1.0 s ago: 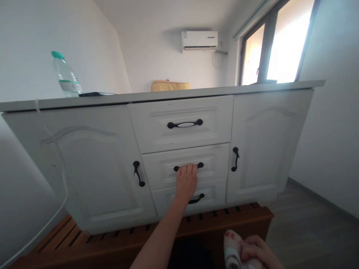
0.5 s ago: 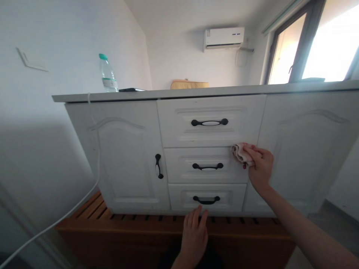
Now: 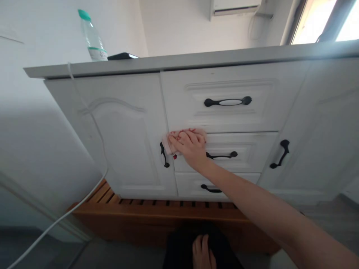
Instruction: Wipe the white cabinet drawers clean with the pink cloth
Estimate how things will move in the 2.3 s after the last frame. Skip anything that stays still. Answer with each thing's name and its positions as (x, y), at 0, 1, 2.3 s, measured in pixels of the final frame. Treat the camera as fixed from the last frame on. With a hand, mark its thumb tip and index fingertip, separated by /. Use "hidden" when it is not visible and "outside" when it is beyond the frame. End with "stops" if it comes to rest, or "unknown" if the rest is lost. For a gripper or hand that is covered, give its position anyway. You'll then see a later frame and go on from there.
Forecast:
pink cloth: (181, 140) (205, 148) (191, 165)
right hand: (177, 142)/(171, 137) (208, 150)/(197, 152) (191, 175)/(190, 176)

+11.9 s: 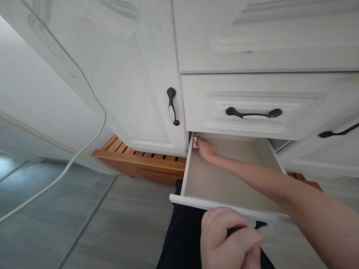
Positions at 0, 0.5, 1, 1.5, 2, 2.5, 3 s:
pink cloth: (196, 141) (200, 164) (228, 144) (233, 174) (205, 191) (252, 198) (164, 186)
white drawer with black handle: hidden (239, 207) (239, 206) (240, 206) (238, 206) (241, 206) (230, 196)
right hand: (199, 147)/(196, 144) (202, 160)/(200, 164) (232, 145)/(226, 143) (228, 171)/(222, 165) (216, 194)/(205, 198) (269, 209)/(254, 204) (181, 197)/(178, 197)

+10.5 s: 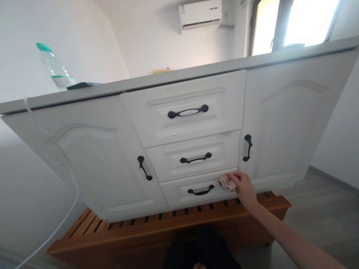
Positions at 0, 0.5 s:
pink cloth: (227, 182) (246, 225)
right hand: (237, 185)/(228, 177) (254, 229)/(248, 219)

